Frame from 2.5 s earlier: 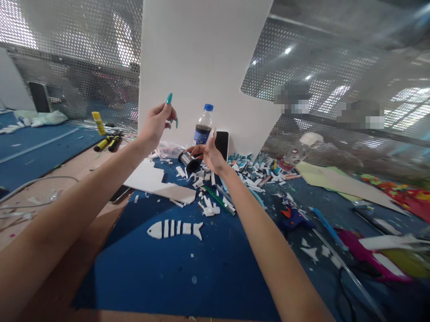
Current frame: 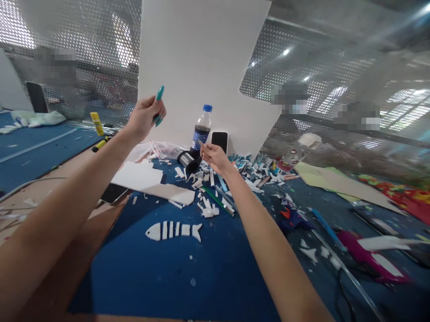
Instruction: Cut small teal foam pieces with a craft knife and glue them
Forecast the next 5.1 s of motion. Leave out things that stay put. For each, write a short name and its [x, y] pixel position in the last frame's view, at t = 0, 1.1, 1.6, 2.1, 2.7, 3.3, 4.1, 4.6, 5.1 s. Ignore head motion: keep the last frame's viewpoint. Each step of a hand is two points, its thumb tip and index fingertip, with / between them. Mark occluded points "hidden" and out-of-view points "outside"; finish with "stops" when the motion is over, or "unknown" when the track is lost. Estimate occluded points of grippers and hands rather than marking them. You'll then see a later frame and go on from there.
left hand: [162, 95]/[157, 113] [171, 133]/[161, 138] [187, 156]/[167, 165] [186, 120]/[181, 133] [191, 125]/[187, 140] [192, 128]/[185, 139] [194, 130]/[190, 139] [194, 144]/[188, 144] [191, 124]/[187, 134]
right hand: [201, 143]/[204, 153] [220, 132]/[222, 139] [206, 134]/[201, 127] [202, 121]/[182, 136] [204, 129]/[195, 135] [184, 142]/[183, 151] [181, 139]/[177, 157] [199, 126]/[195, 144] [204, 135]/[213, 149]

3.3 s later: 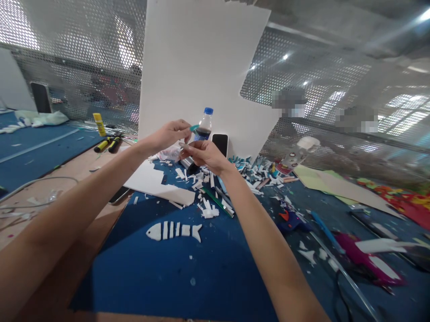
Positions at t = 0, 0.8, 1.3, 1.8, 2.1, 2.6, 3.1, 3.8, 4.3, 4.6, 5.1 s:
left hand: [193, 130]/[186, 141] [195, 132]/[191, 141] [194, 146]/[189, 146] [192, 126]/[188, 136] [192, 125]/[187, 135] [198, 142]/[191, 149] [191, 139]/[186, 146] [198, 148]/[191, 153] [199, 147]/[194, 155] [194, 135]/[189, 142] [193, 137]/[185, 145]
right hand: [185, 144]/[184, 153] [182, 141]/[178, 159] [200, 128]/[196, 146] [205, 137]/[213, 151] [210, 134]/[212, 155] [208, 130]/[211, 150] [191, 148]/[209, 158] [210, 132]/[214, 154] [208, 132]/[211, 150] [204, 131]/[207, 150] [198, 133]/[203, 151]

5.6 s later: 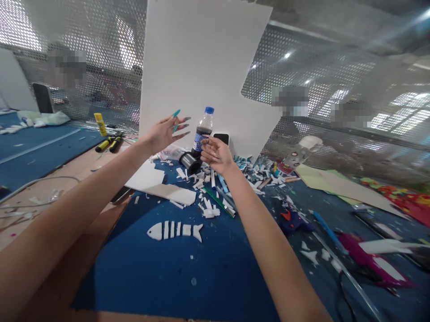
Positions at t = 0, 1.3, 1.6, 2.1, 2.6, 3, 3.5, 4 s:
left hand: [178, 115]/[177, 123] [167, 113]/[156, 120] [167, 116]/[160, 123] [166, 130]/[164, 135] [177, 144]/[174, 142] [180, 139]/[168, 145] [184, 128]/[173, 140] [177, 135]/[172, 141]
right hand: [207, 137]/[203, 144] [213, 136]/[211, 142] [221, 135]/[217, 137] [231, 134]/[225, 132] [214, 139]/[217, 151] [212, 143]/[223, 155] [207, 151]/[211, 156] [234, 154]/[235, 152]

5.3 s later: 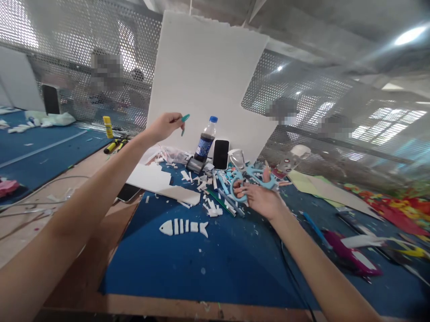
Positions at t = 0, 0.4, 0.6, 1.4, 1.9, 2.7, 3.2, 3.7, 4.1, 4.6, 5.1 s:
light blue scissors: [246, 178] [224, 177] [219, 185] [215, 178] [210, 183] [197, 170] [198, 170] [212, 177] [235, 194] [239, 196] [243, 198]
left hand: [184, 121]/[182, 130] [184, 121]/[182, 130] [184, 121]/[183, 130] [186, 126]/[184, 134] [183, 123]/[179, 131] [183, 128]/[180, 134] [183, 128]/[180, 135] [181, 128]/[179, 134] [202, 176]/[194, 179] [200, 184]/[194, 191] [201, 179]/[196, 181]
right hand: [246, 175]/[241, 179] [218, 173]/[217, 190] [210, 184]/[221, 196] [220, 161]/[218, 185] [222, 169]/[207, 198] [202, 157]/[198, 178] [204, 154]/[199, 177] [205, 170]/[211, 184] [236, 190]/[238, 194] [245, 178]/[250, 192] [230, 196]/[233, 190]

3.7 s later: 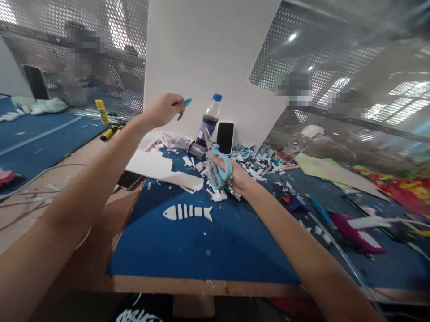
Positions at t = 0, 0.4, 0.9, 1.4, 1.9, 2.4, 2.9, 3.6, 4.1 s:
light blue scissors: [216, 162] [240, 179] [243, 180] [246, 182] stops
left hand: [181, 108]/[179, 116] [205, 161]/[197, 165] [203, 170]/[198, 177] [204, 165]/[199, 167] [202, 165]/[199, 171] [204, 170]/[202, 172] [207, 178]/[204, 179] [209, 175]/[211, 171] [208, 176]/[205, 177]
right hand: [208, 154]/[215, 169] [241, 176]/[243, 179] [253, 162]/[258, 176] [236, 182]/[239, 175] [217, 198]/[222, 184] [216, 186]/[222, 183] [238, 166]/[238, 158] [216, 192]/[215, 187] [216, 196]/[214, 189]

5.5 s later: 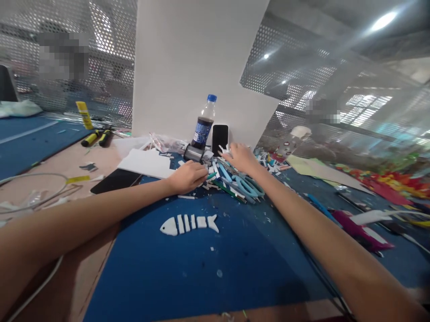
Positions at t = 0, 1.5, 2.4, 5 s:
left hand: [209, 176]/[202, 180] [217, 195]/[208, 186] [216, 190]/[208, 187] [195, 161]/[196, 159]
right hand: [221, 153]/[227, 150] [217, 180]/[227, 184] [215, 184]/[224, 184] unknown

